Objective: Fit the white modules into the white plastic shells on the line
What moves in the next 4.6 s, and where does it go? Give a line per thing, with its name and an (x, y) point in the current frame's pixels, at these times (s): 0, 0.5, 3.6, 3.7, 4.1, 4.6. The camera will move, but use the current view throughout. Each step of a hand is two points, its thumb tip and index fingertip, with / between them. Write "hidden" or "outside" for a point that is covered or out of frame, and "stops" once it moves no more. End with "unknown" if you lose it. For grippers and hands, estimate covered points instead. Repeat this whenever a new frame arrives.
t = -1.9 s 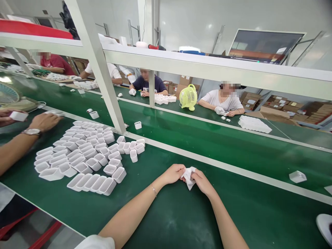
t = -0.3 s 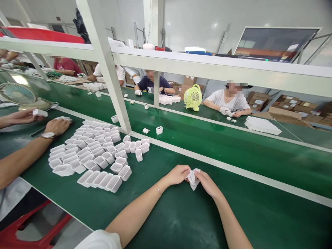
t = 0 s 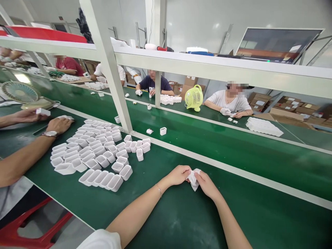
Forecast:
white wiping cloth: (193, 179) (194, 179) (199, 190) stops
white plastic shell: (146, 142) (146, 142) (145, 142) (147, 141) (157, 135) (180, 155)
white module with metal prongs: hidden hidden hidden (190, 151) (198, 157) (225, 159)
left hand: (193, 172)/(192, 177) (192, 172)/(191, 177) (153, 139)/(146, 139) (152, 141)/(145, 141) (159, 140)/(159, 134) (180, 161)/(191, 148)

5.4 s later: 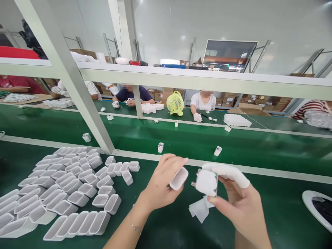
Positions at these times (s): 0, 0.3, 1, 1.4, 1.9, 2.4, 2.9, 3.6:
white plastic shell: (178, 178) (181, 182) (180, 185) (180, 186) (186, 189) (183, 183) (180, 182) (176, 173)
white module with metal prongs: (206, 183) (193, 190) (188, 191) (187, 193) (188, 189) (183, 183) (180, 184) (176, 174)
left hand: (181, 176)/(190, 162) (181, 175)/(191, 164) (181, 176)/(189, 166) (180, 176)/(189, 166) (188, 184)/(197, 172) (192, 186)/(195, 175) (182, 186)/(192, 179) (177, 178)/(187, 170)
right hand: (207, 192)/(213, 169) (193, 200)/(199, 178) (188, 201)/(194, 181) (189, 202)/(196, 183) (192, 219)/(191, 159) (184, 186)/(186, 155) (179, 193)/(177, 179) (177, 184)/(175, 169)

